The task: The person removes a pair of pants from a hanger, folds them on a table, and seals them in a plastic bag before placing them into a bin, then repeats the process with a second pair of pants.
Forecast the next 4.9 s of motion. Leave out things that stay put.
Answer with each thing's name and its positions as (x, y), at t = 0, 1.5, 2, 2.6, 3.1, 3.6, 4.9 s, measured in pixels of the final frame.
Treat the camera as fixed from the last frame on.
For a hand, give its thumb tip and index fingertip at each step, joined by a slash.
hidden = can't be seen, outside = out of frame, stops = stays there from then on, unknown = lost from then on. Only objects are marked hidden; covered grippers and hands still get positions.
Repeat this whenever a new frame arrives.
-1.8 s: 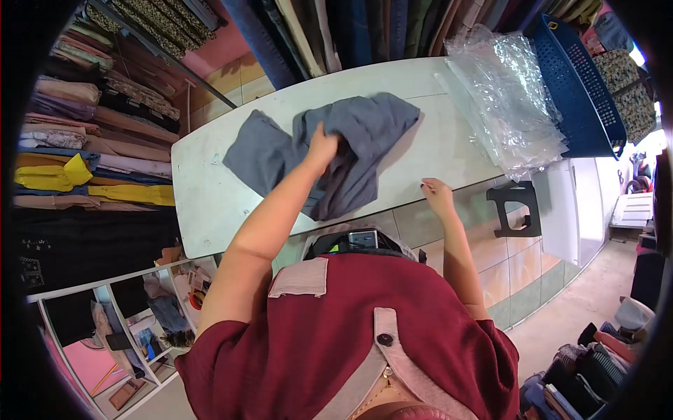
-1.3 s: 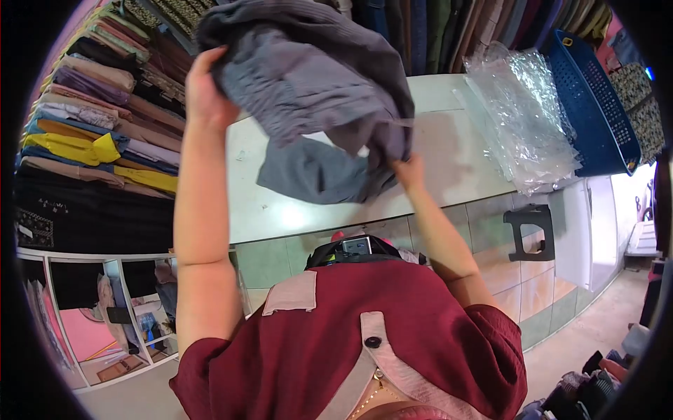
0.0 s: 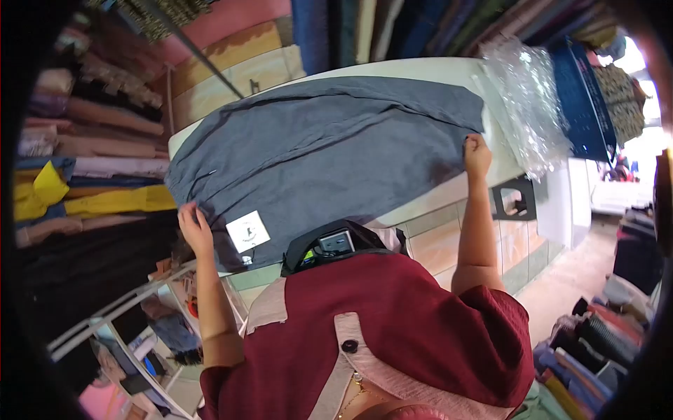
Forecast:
gray pants: (326, 157) (357, 166) (349, 165) (348, 159) (344, 165) (368, 151) (337, 168)
left hand: (196, 210)/(192, 202) (194, 236)/(192, 238) (193, 236)/(195, 237) (179, 237)/(187, 235) (160, 219)/(170, 210) (193, 251)/(198, 247) (179, 247)/(177, 248)
right hand: (467, 138)/(471, 136) (502, 126)/(499, 122) (490, 138)/(475, 139) (495, 146)/(496, 147) (496, 132)/(494, 137) (502, 131)/(500, 130) (511, 131)/(511, 139)

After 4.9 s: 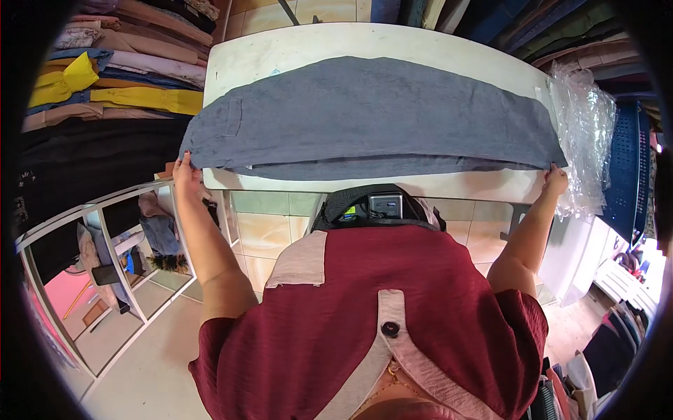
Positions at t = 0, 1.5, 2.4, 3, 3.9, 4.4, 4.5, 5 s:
gray pants: (368, 118) (378, 124) (383, 115) (389, 113) (409, 112) (410, 115) (412, 114) (405, 114)
left hand: (188, 150)/(187, 150) (326, 163)/(321, 133) (372, 75)/(376, 71) (373, 91)/(377, 66) (353, 104)/(350, 75) stops
right hand: (554, 159)/(551, 167) (489, 130)/(507, 122) (436, 107)/(442, 86) (420, 105)/(425, 85) (514, 102)/(516, 94) (482, 101)/(485, 87) (519, 96)/(520, 92) (514, 103)/(511, 96)

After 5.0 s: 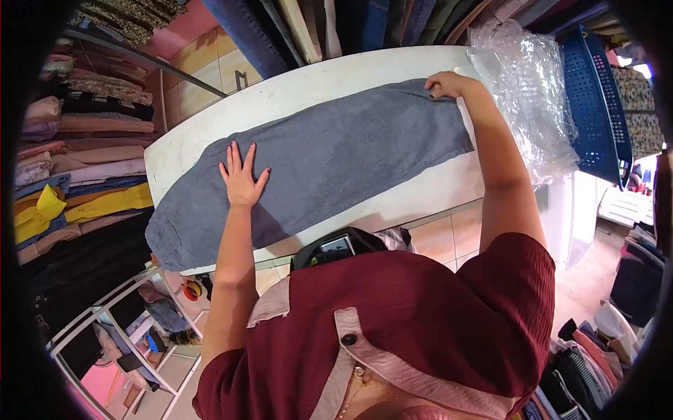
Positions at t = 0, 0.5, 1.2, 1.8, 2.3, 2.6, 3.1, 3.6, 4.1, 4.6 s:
gray pants: (316, 163) (307, 166) (289, 171) (303, 175) (316, 167) (318, 166) (321, 163) (324, 165) (327, 167) (296, 178)
left hand: (267, 170)/(253, 144) (266, 171)/(252, 145) (211, 155)/(205, 141) (248, 197)/(239, 174) unknown
right hand: (433, 97)/(429, 91) (339, 162)/(326, 144) (423, 87)/(410, 70) (457, 88)/(456, 74) (384, 104)/(393, 86) (460, 99)/(446, 79) (450, 93)/(451, 90) (437, 89)/(441, 86) (452, 101)/(473, 100) (428, 156)/(420, 133)

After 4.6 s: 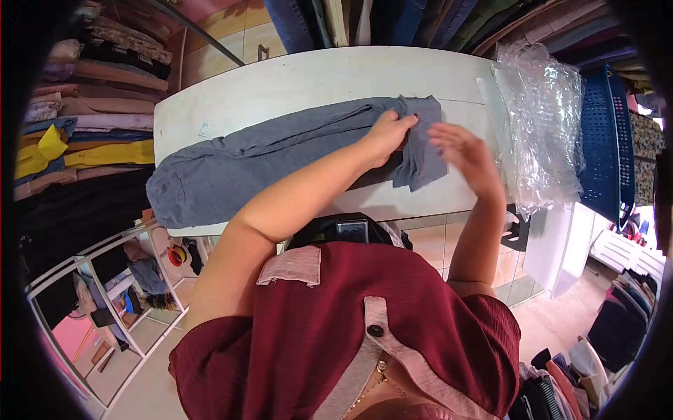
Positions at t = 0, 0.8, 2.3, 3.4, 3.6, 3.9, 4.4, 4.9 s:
gray pants: (305, 152) (260, 166) (260, 174) (253, 174) (256, 173) (257, 171) (250, 170) (269, 167)
left hand: (420, 116)/(413, 119) (224, 140)/(230, 136) (261, 151)/(250, 130) (240, 151)/(225, 135) (271, 156)/(261, 132) (280, 158)/(272, 133) (338, 136)/(333, 125) (206, 164)/(223, 150)
right hand: (441, 152)/(436, 129) (351, 110)/(350, 104) (331, 120)/(334, 122) (328, 137)/(325, 122) (327, 138)/(325, 122) (355, 128)/(373, 114) (378, 118)/(346, 130) (332, 145)/(337, 112)

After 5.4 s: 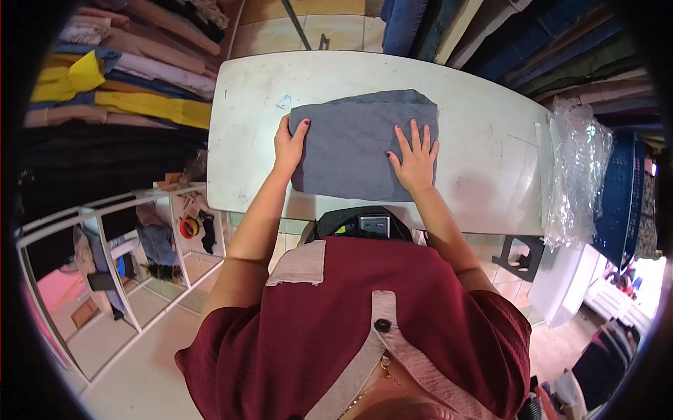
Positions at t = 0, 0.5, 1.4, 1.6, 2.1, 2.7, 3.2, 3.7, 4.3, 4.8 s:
gray pants: (363, 147) (368, 144) (409, 131) (411, 135) (407, 131) (398, 127) (391, 128) (390, 127) (475, 151) (485, 157)
left hand: (307, 119)/(297, 116) (315, 115)/(304, 109) (337, 166)/(351, 142) (352, 179)/(363, 143) (354, 154)/(373, 141) (348, 161)/(366, 146) (367, 131)/(353, 105) (346, 130)/(344, 107) (422, 167)/(424, 144) (450, 163)/(452, 134)
right hand: (392, 153)/(398, 128) (413, 120)/(427, 98) (462, 183)/(468, 175) (449, 191)/(461, 173) (440, 174)/(435, 152) (450, 166)/(436, 154) (425, 128)/(432, 107) (421, 130)/(429, 107) (473, 166)/(486, 152) (572, 186)/(576, 182)

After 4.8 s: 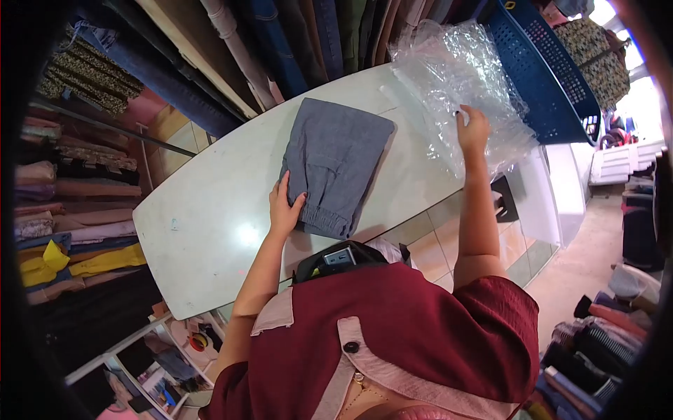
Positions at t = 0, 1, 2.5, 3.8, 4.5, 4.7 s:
gray pants: (334, 165) (380, 149) stops
clear plastic bag: (463, 100) (460, 95) (172, 218) (253, 225) (249, 228) (237, 232)
left hand: (303, 195)/(286, 171) (259, 220)/(261, 211) (127, 263)/(127, 261) (216, 268)/(215, 263) (212, 272)/(210, 271) (219, 281)/(214, 271)
right hand: (456, 113)/(460, 105) (425, 102)/(429, 96) (286, 175)/(290, 163) unknown

